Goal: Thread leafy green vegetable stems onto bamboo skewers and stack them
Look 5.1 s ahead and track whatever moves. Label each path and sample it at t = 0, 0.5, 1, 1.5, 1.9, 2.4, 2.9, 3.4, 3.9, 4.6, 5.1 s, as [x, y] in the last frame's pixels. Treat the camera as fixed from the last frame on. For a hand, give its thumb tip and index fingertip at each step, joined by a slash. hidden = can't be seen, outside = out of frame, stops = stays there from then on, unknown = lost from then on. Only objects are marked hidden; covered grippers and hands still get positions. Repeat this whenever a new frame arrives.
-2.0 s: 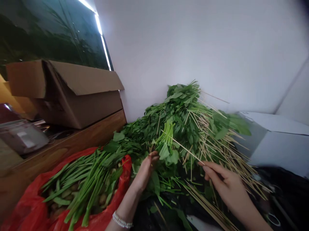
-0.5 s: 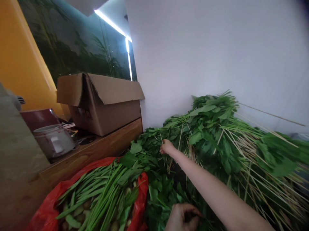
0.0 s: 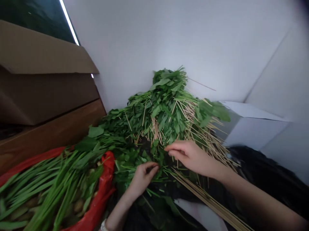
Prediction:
bamboo skewer: hidden [203, 186] [206, 178] [206, 180] [208, 180] [208, 180] [207, 183] [206, 183] [205, 184] [204, 186] [208, 185]
broad green leaf with stem: hidden hidden hidden [152, 171] [152, 162] [141, 150] [161, 182] [161, 184] [161, 184] [162, 186] [185, 197]
left hand: [159, 167]/[161, 169] [145, 169]/[145, 171] [155, 160]/[156, 153] [164, 185]/[164, 182] [160, 160]/[161, 158] [145, 156]/[149, 152] [168, 162]/[167, 160] [169, 164]/[169, 162] [169, 163]/[168, 162] [172, 167]/[170, 168] [149, 149]/[153, 154]
right hand: [170, 150]/[163, 151] [200, 185]/[195, 187] [186, 160]/[181, 157] [181, 168]/[176, 166] [183, 167]/[178, 164] [184, 167]/[179, 164] [185, 170]/[178, 163] [184, 172]/[176, 165] [184, 173]/[176, 165] [182, 175]/[176, 172] [200, 172]/[194, 168]

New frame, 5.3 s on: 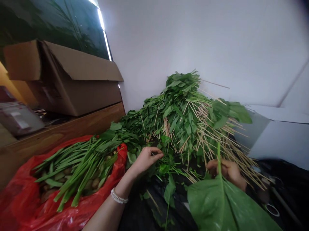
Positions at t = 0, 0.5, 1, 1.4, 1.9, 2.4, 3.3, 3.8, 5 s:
bamboo skewer: [220, 186] [226, 186] [223, 186] [221, 186] [215, 186] [212, 184] [209, 186] [208, 187] [206, 190]
broad green leaf with stem: [191, 192] [194, 187] [193, 189] [191, 190] [171, 177] [171, 184] [170, 187] [170, 190] [168, 195]
leafy green stem: hidden hidden [155, 162] [150, 158] [151, 138] [161, 154] [164, 173] [165, 172] [165, 179]
left hand: [165, 154]/[164, 157] [145, 150]/[150, 143] [155, 166]/[166, 167] [162, 151]/[164, 148] [156, 146]/[157, 144] [166, 149]/[164, 149] [175, 159]/[175, 158] [176, 160]/[176, 159] [180, 167]/[180, 167]

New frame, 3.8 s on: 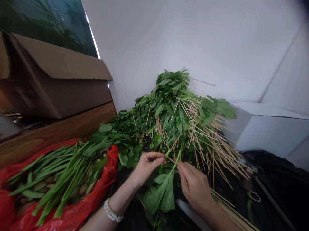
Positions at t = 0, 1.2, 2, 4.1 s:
bamboo skewer: [198, 183] [196, 185] [197, 184] [195, 177]
broad green leaf with stem: [162, 189] [159, 195] [160, 193] [170, 196]
leafy green stem: [156, 172] [156, 179] [155, 175] [158, 175]
left hand: [167, 159]/[167, 158] [171, 165]/[171, 165] [167, 158]/[167, 159] [145, 143]/[144, 141]

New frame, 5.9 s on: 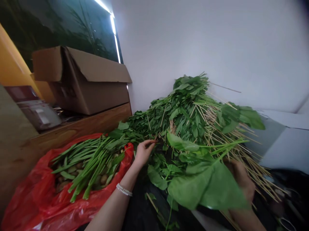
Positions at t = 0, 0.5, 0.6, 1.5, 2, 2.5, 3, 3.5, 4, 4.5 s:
bamboo skewer: [232, 183] [231, 181] [231, 181] [210, 190] [210, 190] [210, 190] [210, 190] [209, 189] [208, 188] [205, 189]
broad green leaf with stem: [210, 183] [205, 180] [202, 177] [170, 198] [168, 196] [167, 194] [167, 194] [165, 193] stops
leafy green stem: hidden [160, 171] [159, 169] [152, 160] [151, 183] [149, 177] [149, 178] [148, 179] [148, 181] [151, 182]
left hand: [156, 144]/[157, 142] [163, 160]/[166, 161] [163, 152]/[165, 152] [170, 156]/[169, 152] [171, 155]/[172, 152] [172, 155]/[172, 154] [172, 154]/[172, 153] [173, 157]/[172, 155] [173, 158]/[172, 158] [175, 158]/[174, 158]
right hand: [225, 164]/[220, 162] [224, 164]/[218, 163] [224, 164]/[217, 163] [192, 175]/[183, 173] [194, 176]/[184, 171] [195, 175]/[186, 170] [195, 175]/[186, 169] [194, 176]/[185, 170] [195, 179]/[185, 170] [194, 180]/[183, 170]

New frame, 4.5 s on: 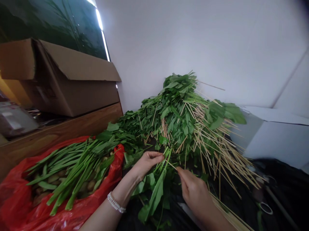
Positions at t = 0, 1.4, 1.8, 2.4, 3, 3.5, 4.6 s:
bamboo skewer: [196, 185] [214, 177] [206, 186] [198, 184] [202, 182] [202, 182] [199, 182]
broad green leaf with stem: [155, 194] [205, 202] [174, 195] [168, 202] [178, 211] [177, 209] [168, 202]
leafy green stem: [142, 184] [168, 198] [157, 170] [148, 193] [153, 198] [155, 191] [150, 192]
leafy green stem: hidden hidden hidden hidden [149, 170] [152, 166] [157, 166]
left hand: [165, 157]/[166, 157] [165, 170]/[167, 170] [161, 168]/[161, 169] [160, 151]/[161, 148] [151, 161]/[159, 158] [155, 158]/[157, 157] [164, 157]/[165, 154]
right hand: [185, 177]/[175, 168] [204, 166]/[200, 172] [197, 172]/[191, 172] [182, 174]/[177, 174] [186, 182]/[185, 188] [185, 177]/[183, 180] [184, 172]/[178, 166]

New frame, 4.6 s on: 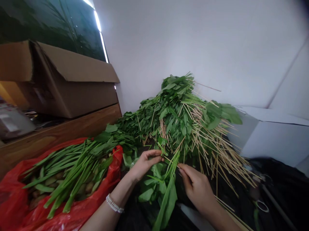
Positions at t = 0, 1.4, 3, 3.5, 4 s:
bamboo skewer: [197, 182] [194, 184] [205, 179] [195, 182] [195, 182]
broad green leaf with stem: [167, 202] [165, 202] [210, 204] [163, 204] [162, 202]
leafy green stem: [149, 192] [151, 200] hidden hidden hidden
leafy green stem: [155, 167] [152, 177] [170, 177] [156, 171] [155, 172]
leafy green stem: hidden hidden [143, 166] [151, 166] [151, 168]
left hand: [163, 158]/[163, 154] [169, 165]/[168, 167] [147, 144]/[146, 142] [160, 156]/[161, 154] [163, 160]/[162, 158]
right hand: [182, 172]/[176, 166] [181, 175]/[173, 169] [191, 171]/[186, 164] [183, 175]/[175, 169] [184, 175]/[175, 168]

